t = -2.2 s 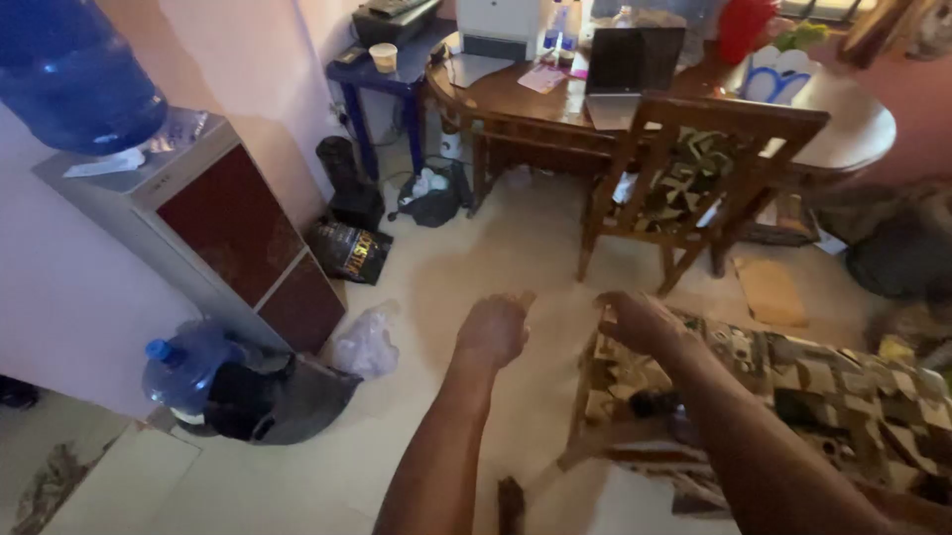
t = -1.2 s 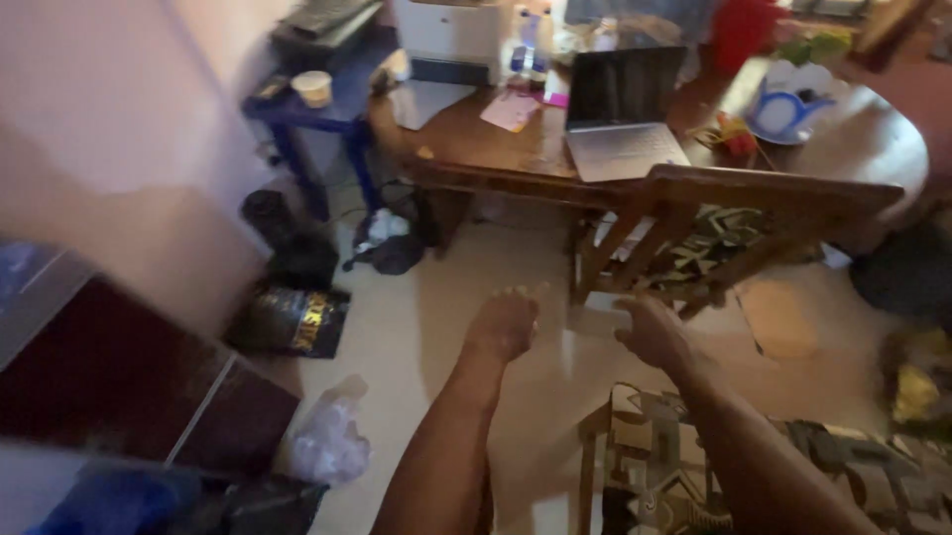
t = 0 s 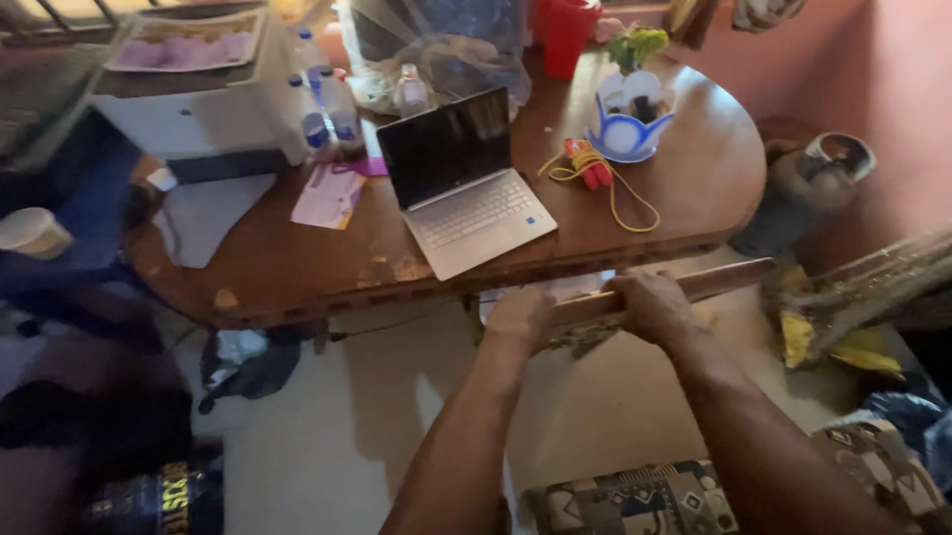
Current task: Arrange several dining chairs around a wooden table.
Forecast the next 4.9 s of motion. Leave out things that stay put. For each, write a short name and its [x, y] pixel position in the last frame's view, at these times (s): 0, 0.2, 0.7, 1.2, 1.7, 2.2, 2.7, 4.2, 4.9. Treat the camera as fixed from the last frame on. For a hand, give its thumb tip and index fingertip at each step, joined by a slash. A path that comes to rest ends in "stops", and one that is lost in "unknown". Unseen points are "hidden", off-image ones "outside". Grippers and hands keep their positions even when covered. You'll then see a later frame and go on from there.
wooden chair with patterned seat and white cloth: [588, 312] [591, 319] [557, 358] [474, 408] [450, 439] [431, 494] outside outside outside
left hand: [538, 333]/[547, 321] [549, 349]/[560, 322] [503, 403]/[501, 382] outside/[374, 504] outside outside outside outside unknown
right hand: [619, 319]/[608, 300] [621, 322]/[601, 301] [572, 384]/[547, 362] [453, 485]/[429, 468] outside outside outside outside unknown

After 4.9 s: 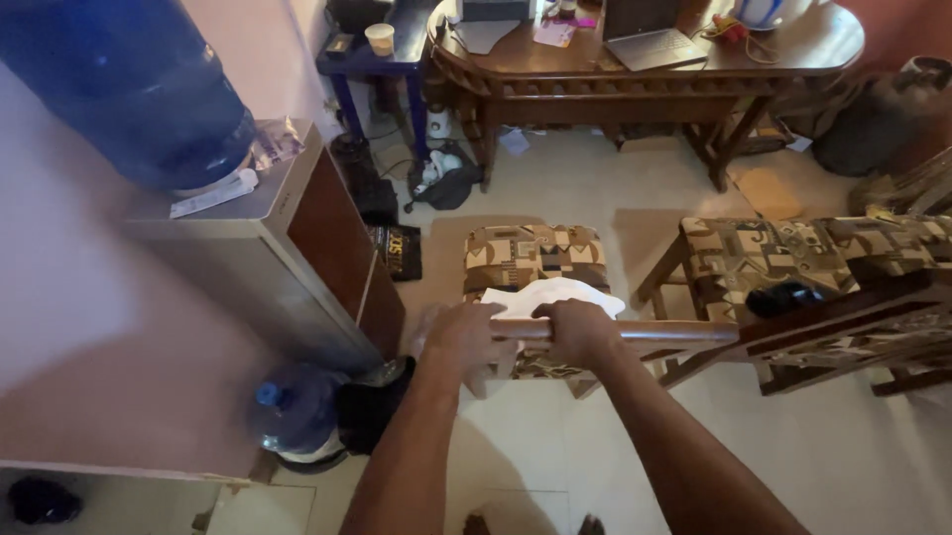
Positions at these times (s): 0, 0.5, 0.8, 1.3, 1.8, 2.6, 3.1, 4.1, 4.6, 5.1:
wooden chair with patterned seat and white cloth: [538, 309] [475, 309] stops
wooden chair with patterned seat: [773, 305] [773, 305] [773, 305] [773, 305] [773, 305] outside outside [787, 73] [750, 25] outside
left hand: [509, 347]/[500, 312] [657, 307]/[647, 273] [764, 299]/[771, 260] [905, 288]/[933, 242] outside outside outside/[921, 213] [779, 85]/[767, 80] [734, 27]/[727, 25] [730, 3]/[720, 0]
right hand: [534, 352]/[537, 320] [710, 338]/[695, 311] [828, 333]/[807, 294] outside outside/[950, 219] outside outside [801, 79]/[802, 70] [756, 23]/[758, 19] outside

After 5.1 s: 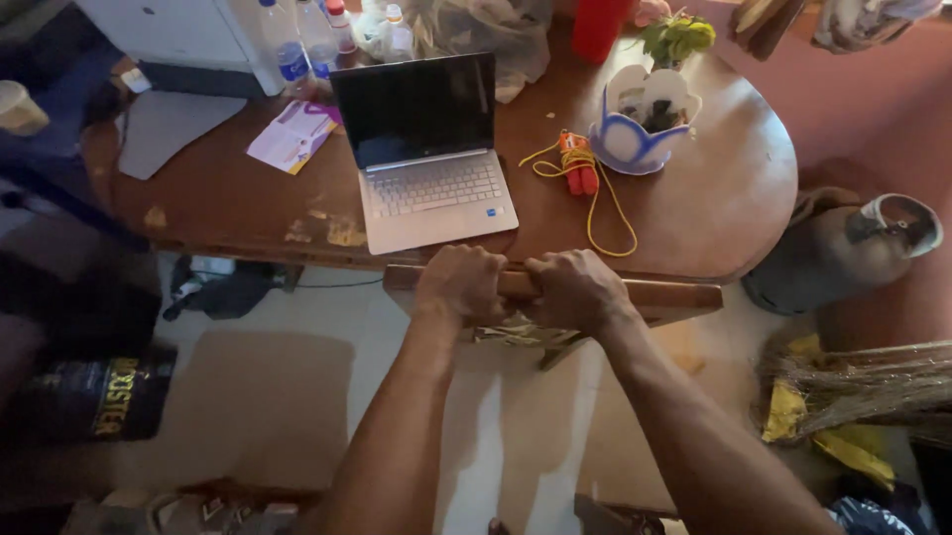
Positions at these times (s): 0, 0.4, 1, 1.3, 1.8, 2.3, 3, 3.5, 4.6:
wooden chair with patterned seat: [524, 305] [521, 296] [522, 293] [524, 296] [541, 300] [497, 304] [341, 289] [241, 268] [225, 260]
left hand: [503, 306]/[493, 284] [497, 287]/[486, 265] [490, 290]/[482, 269] [497, 283]/[481, 264] [494, 297]/[475, 269] [408, 305]/[401, 279] [207, 292]/[202, 267] [95, 238]/[79, 223] [182, 211]/[192, 200]
right hand: [522, 303]/[539, 283] [515, 286]/[530, 259] [513, 286]/[523, 259] [539, 295]/[541, 264] [601, 299]/[606, 286] [522, 311]/[541, 292] [301, 292]/[314, 266] [156, 256]/[175, 231] [182, 247]/[183, 217]

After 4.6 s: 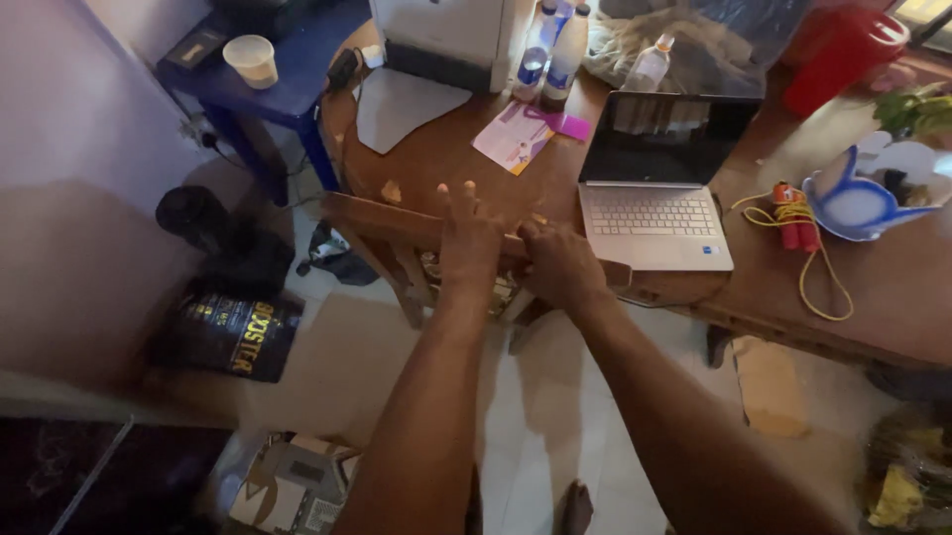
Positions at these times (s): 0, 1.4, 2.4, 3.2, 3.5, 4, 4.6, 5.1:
wooden chair with patterned seat: [454, 267] outside stops
left hand: [490, 226]/[493, 216] outside outside outside outside unknown
right hand: [520, 266]/[523, 237] outside outside outside outside unknown

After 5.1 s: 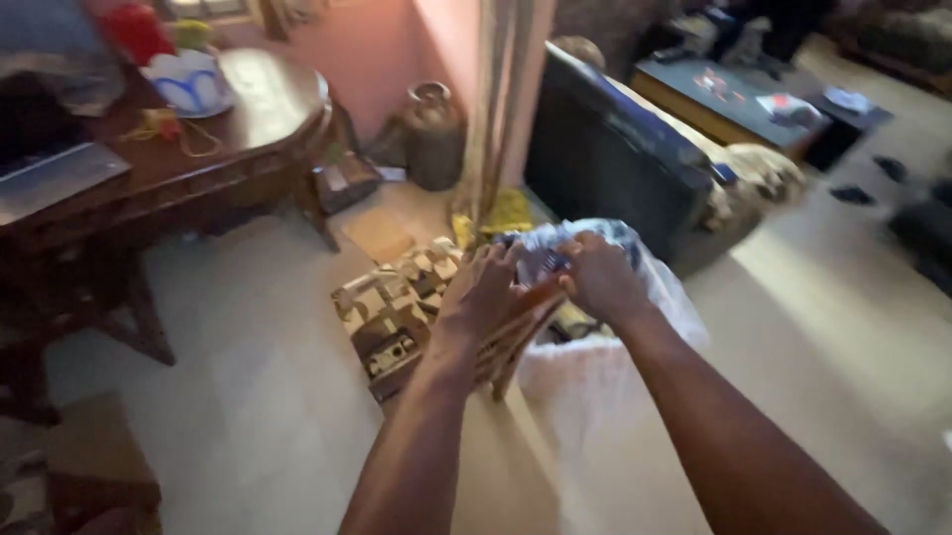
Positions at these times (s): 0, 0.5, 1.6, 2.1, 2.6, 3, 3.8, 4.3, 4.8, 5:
wooden chair with patterned seat: [439, 324] [439, 324] [466, 323] [439, 345] [395, 372] [399, 372] [387, 365] [348, 335] [294, 283] [267, 265]
left hand: [537, 277]/[516, 247] [495, 241]/[460, 217] [482, 323]/[484, 321] [445, 372]/[442, 359] [393, 422]/[392, 411] [405, 415]/[399, 384] [385, 404]/[372, 396] [318, 356]/[310, 344] [246, 278]/[238, 273] [221, 256]/[214, 253]
right hand: [561, 281]/[559, 249] [529, 225]/[521, 205] [575, 288]/[550, 268] [542, 315]/[514, 296] [484, 354]/[459, 338] [482, 366]/[464, 340] [447, 359]/[437, 332] [387, 311]/[380, 286] [305, 242]/[301, 227] [281, 217]/[274, 204]

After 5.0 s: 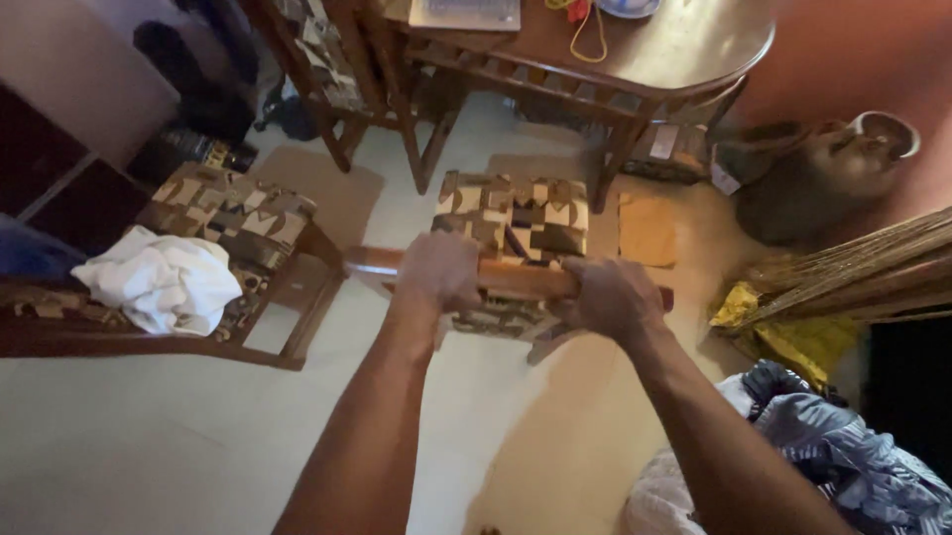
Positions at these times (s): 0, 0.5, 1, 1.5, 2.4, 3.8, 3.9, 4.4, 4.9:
wooden chair with patterned seat: [510, 267] [505, 220] [495, 166] [488, 136] [449, 109] [474, 104] stops
left hand: [464, 293]/[464, 277] [452, 196]/[458, 176] [435, 96]/[440, 85] [429, 23]/[431, 14] outside [386, 97]/[405, 32] [380, 114]/[401, 44] [323, 170]/[350, 111] [234, 260]/[260, 207]
right hand: [552, 306]/[561, 276] [525, 204]/[538, 182] [493, 102]/[509, 91] [488, 35]/[501, 23] outside [425, 103]/[447, 46] [425, 116]/[448, 62] [383, 183]/[414, 130] [327, 285]/[354, 235]

